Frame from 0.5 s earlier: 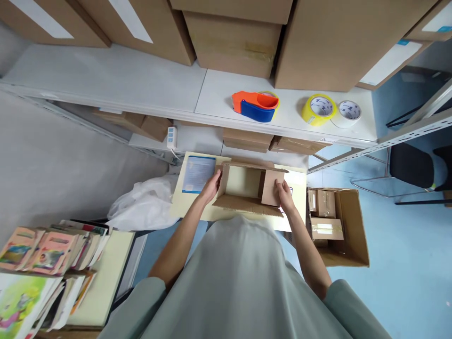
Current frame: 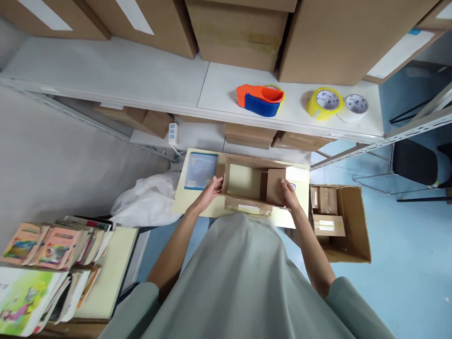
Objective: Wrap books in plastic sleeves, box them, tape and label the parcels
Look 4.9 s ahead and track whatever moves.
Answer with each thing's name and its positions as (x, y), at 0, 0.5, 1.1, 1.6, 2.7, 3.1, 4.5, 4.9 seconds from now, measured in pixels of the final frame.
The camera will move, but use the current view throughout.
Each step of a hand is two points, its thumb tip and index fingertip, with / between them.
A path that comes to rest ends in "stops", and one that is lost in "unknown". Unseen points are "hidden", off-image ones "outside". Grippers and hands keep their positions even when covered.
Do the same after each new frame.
orange and blue tape dispenser: (261, 100) (261, 100) (261, 100) (261, 100) (261, 100) (261, 100) (259, 98) (254, 152)
left hand: (215, 176)/(228, 176) (223, 193)/(224, 182) (232, 182)/(222, 160) (234, 183)/(232, 177) (232, 180)/(232, 172) (233, 181)/(233, 175) (220, 137)/(226, 129) (211, 175)/(212, 167)
right hand: (282, 179)/(278, 178) (296, 191)/(286, 182) (280, 182)/(294, 162) (279, 187)/(280, 182) (277, 180)/(278, 173) (277, 180)/(279, 173) (256, 111)/(265, 97) (252, 166)/(259, 153)

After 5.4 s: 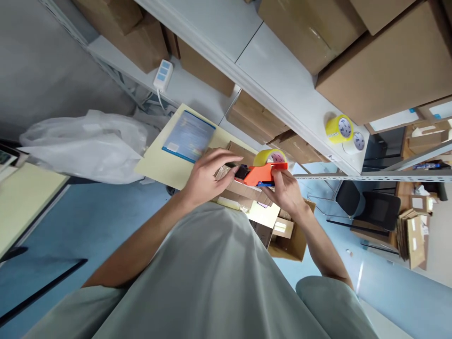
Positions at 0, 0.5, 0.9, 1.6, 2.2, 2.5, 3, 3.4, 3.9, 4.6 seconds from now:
small brown cardboard box: (237, 183) (237, 183) (237, 183) (237, 183) (237, 183) (236, 174) (237, 172) (238, 177) (240, 177) (245, 177)
orange and blue tape dispenser: (263, 171) (260, 174) (256, 179) (269, 178) (246, 165) (242, 165) (242, 169) (254, 171) (261, 182) (258, 184)
left hand: (237, 167)/(244, 160) (240, 168)/(242, 169) (236, 172)/(235, 173) (211, 157)/(209, 165) (220, 158)/(219, 167) (222, 164)/(218, 161) (235, 176)/(242, 156) (234, 176)/(238, 163) (236, 180)/(234, 164) (229, 168)/(224, 168)
right hand: (258, 185)/(264, 171) (259, 187)/(262, 173) (253, 192)/(260, 176) (262, 177)/(286, 184) (235, 161)/(259, 172) (232, 160)/(255, 170) (231, 164)/(254, 173) (245, 165)/(266, 177) (255, 178)/(270, 186) (255, 181)/(264, 187)

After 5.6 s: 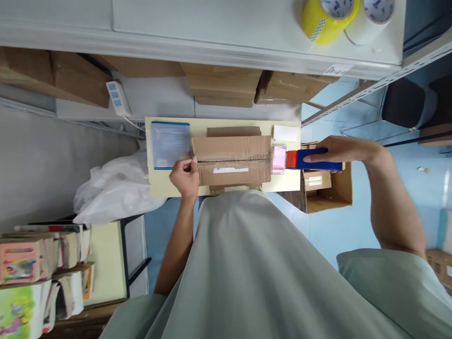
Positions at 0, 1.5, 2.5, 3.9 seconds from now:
small brown cardboard box: (232, 161) (234, 171) (235, 162) (230, 156)
orange and blue tape dispenser: (311, 159) (270, 47) outside outside
left hand: (193, 159)/(193, 162) (211, 91)/(216, 77) (207, 163)/(201, 160) (202, 184)/(201, 182)
right hand: (296, 159)/(314, 159) (272, 73)/(282, 57) (258, 159)/(275, 148) unknown

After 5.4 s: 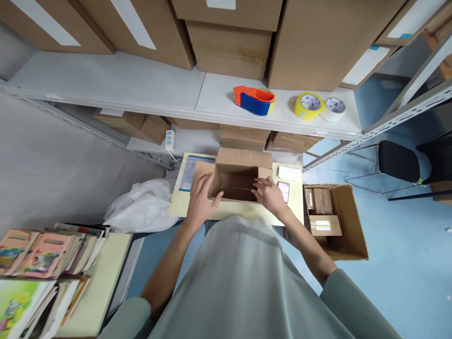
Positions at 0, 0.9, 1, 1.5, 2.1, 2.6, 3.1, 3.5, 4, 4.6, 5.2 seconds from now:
blue book in clear plastic sleeve: (191, 171) (191, 171) (191, 171) (191, 171) (201, 176) (201, 175) (168, 160) (233, 169) (240, 193) (236, 185) (236, 185)
left hand: (223, 192)/(213, 173) (223, 206)/(212, 183) (222, 209)/(212, 183) (189, 179)/(182, 176) (192, 178)/(185, 176) (188, 176)/(186, 175) (154, 159)/(145, 160) (223, 164)/(221, 165) (240, 187)/(241, 187) (231, 178)/(232, 173) (190, 184)/(189, 181)
right hand: (253, 188)/(251, 185) (268, 198)/(270, 193) (270, 196)/(273, 193) (241, 187)/(251, 185) (229, 211)/(246, 214) (238, 200)/(250, 204) (265, 195)/(266, 193) (277, 197)/(275, 194) (295, 202)/(290, 199) (293, 197)/(292, 195) (277, 192)/(280, 197)

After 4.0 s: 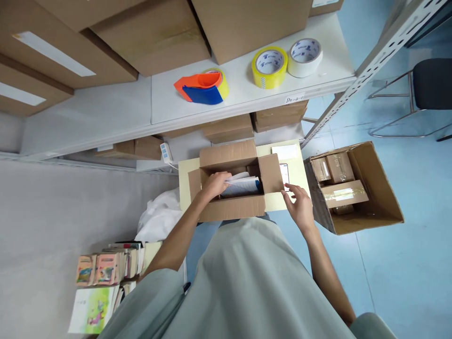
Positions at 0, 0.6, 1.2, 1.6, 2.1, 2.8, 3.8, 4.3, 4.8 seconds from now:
small brown cardboard box: (232, 181) (232, 181) (222, 183) (210, 180) (213, 174) (212, 176) (222, 189) stops
left hand: (229, 184)/(231, 184) (215, 179)/(216, 173) (181, 194)/(181, 191) (193, 204)/(192, 190) (189, 206)/(191, 189) (174, 160)/(174, 156) (193, 193)/(195, 188) (178, 177)/(183, 177) (137, 146)/(151, 143)
right hand: (283, 190)/(281, 185) (280, 185)/(286, 179) (261, 184)/(270, 185) (219, 202)/(225, 191) (238, 200)/(237, 185) (227, 147)/(235, 146) (241, 183)/(246, 179) (225, 160)/(231, 149) (192, 96)/(203, 81)

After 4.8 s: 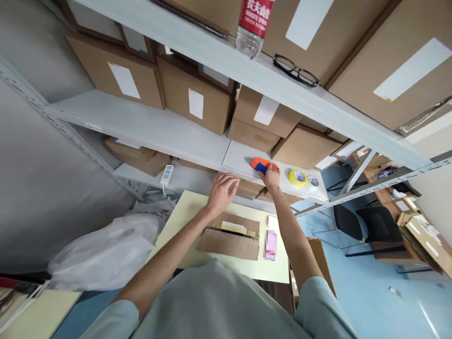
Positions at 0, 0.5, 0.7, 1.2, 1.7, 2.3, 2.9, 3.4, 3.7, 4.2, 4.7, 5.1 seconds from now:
orange and blue tape dispenser: (263, 166) (243, 202) (235, 219) (222, 235) (219, 250) (217, 225) (213, 224) (217, 228) (223, 229) (237, 232) (236, 233) (264, 238)
left hand: (238, 182)/(241, 183) (206, 203)/(211, 197) (199, 214)/(205, 206) (188, 231)/(194, 233) (190, 236)/(194, 243) (204, 225)/(204, 229) (209, 227)/(210, 226) (213, 237)/(216, 219) (215, 234)/(219, 221) (212, 236)/(215, 222) (210, 226)/(209, 226) (209, 224)/(208, 226)
right hand: (257, 168)/(265, 164) (238, 211)/(246, 202) (230, 230)/(236, 216) (217, 251)/(223, 239) (214, 254)/(229, 250) (208, 225)/(228, 227) (204, 222)/(222, 226) (210, 228)/(224, 229) (217, 229)/(231, 230) (233, 232)/(244, 233) (234, 232)/(241, 233) (261, 237)/(272, 243)

